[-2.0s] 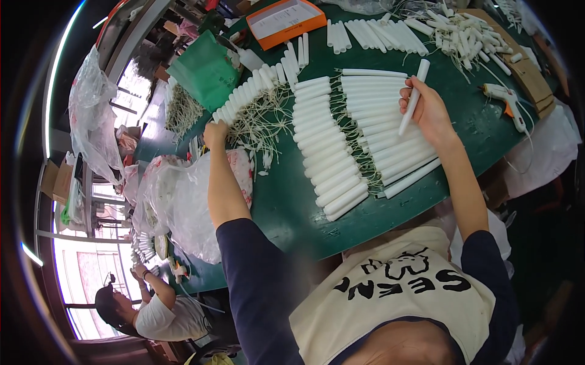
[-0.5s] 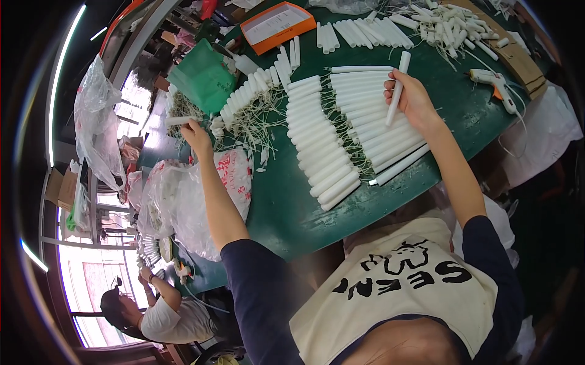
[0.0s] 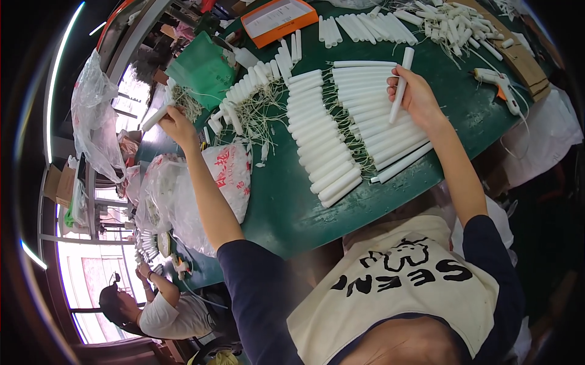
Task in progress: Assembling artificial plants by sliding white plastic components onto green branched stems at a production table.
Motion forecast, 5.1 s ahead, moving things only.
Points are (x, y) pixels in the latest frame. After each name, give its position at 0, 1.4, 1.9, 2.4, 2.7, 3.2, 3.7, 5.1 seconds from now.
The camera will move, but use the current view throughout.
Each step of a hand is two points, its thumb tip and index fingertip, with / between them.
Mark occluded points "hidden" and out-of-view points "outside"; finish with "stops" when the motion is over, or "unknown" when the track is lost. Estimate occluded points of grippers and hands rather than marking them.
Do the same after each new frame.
long white plastic tube: (401, 86) (416, 76) (426, 69) (425, 66) (428, 63) (424, 69) (416, 74) (393, 92)
white tube with wires: (155, 118) (296, 106) (302, 107) (305, 109) (305, 109) hidden hidden hidden
left hand: (171, 104)/(176, 104) (299, 110)/(296, 99) (296, 113)/(295, 107) (287, 120)/(285, 111) (289, 113)/(285, 103) (386, 85)/(384, 78) (376, 85)/(377, 83) (337, 101)/(339, 93)
right hand: (398, 65)/(393, 72) (393, 71)/(410, 78) (404, 65)/(418, 72) (406, 65)/(419, 70) (410, 66)/(424, 73) (417, 81)/(420, 80) (415, 84)/(423, 78) (396, 98)/(398, 84)

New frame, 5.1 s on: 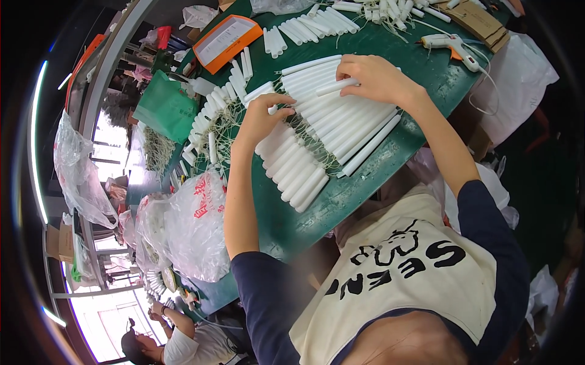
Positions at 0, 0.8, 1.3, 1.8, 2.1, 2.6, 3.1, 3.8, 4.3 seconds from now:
long white plastic tube: (342, 85) (322, 86) (311, 85) (307, 90) (306, 92) (306, 91) hidden hidden hidden
long white plastic tube: (281, 38) (281, 38) (281, 38) (281, 38) (281, 38) (281, 38) (281, 38) (277, 41) (298, 50)
left hand: (291, 109)/(292, 100) (287, 106)/(285, 101) (280, 102)/(276, 97) (283, 103)/(280, 96) (281, 102)/(280, 96) (279, 98)/(282, 87) (284, 58)/(282, 54) (288, 54)/(283, 51) (277, 71)/(275, 66)
right hand: (346, 90)/(345, 76) (324, 91)/(320, 78) (316, 89)/(312, 79) (308, 90)/(306, 83) (310, 94)/(305, 86) (317, 90)/(304, 87) (318, 88)/(311, 87) (319, 94)/(320, 94) (316, 79)/(307, 58)

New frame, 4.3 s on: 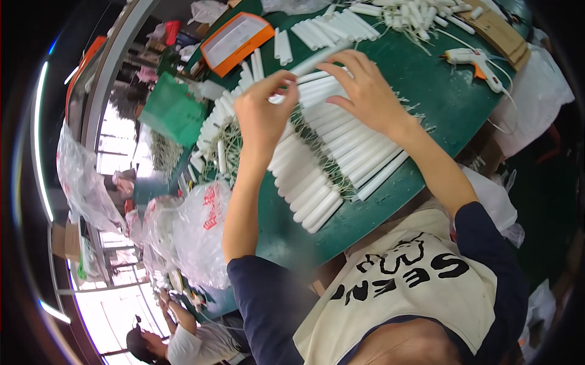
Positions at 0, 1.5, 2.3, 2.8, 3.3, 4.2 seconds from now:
long white plastic tube: (315, 62) (335, 89) stops
white tube with wires: hidden (180, 124) (166, 138) (157, 148) (210, 169) (221, 159)
left hand: (292, 84)/(289, 77) (177, 120)/(183, 122) (195, 156)/(186, 163) (155, 146)/(150, 146) (215, 171)/(209, 164) (224, 156)/(225, 155)
right hand: (334, 93)/(324, 71) (331, 96)/(341, 89) (331, 98)/(340, 90) (331, 96)/(341, 87) (333, 96)/(342, 85) (333, 101)/(342, 90)

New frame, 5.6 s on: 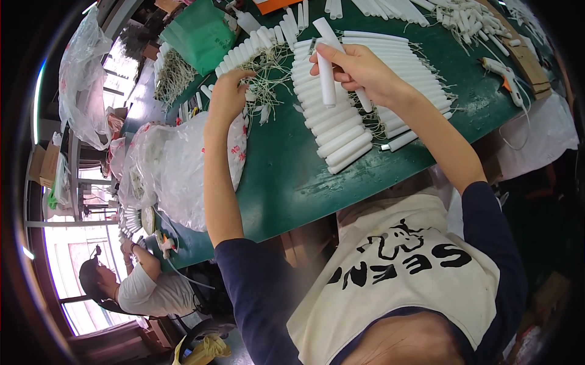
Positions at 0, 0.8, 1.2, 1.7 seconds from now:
long white plastic tube: (342, 60) (336, 56) (341, 44) (347, 33)
white tube with wires: (326, 75) (335, 84) (350, 78) (360, 75)
white tube with wires: (247, 95) (230, 63) (233, 64) (260, 63)
left hand: (251, 82)/(256, 74) (232, 61)/(237, 50) (251, 52)/(256, 56) (285, 56)/(288, 54)
right hand: (317, 46)/(311, 63) (317, 50)/(302, 58) (316, 51)/(312, 58) (319, 51)/(321, 57)

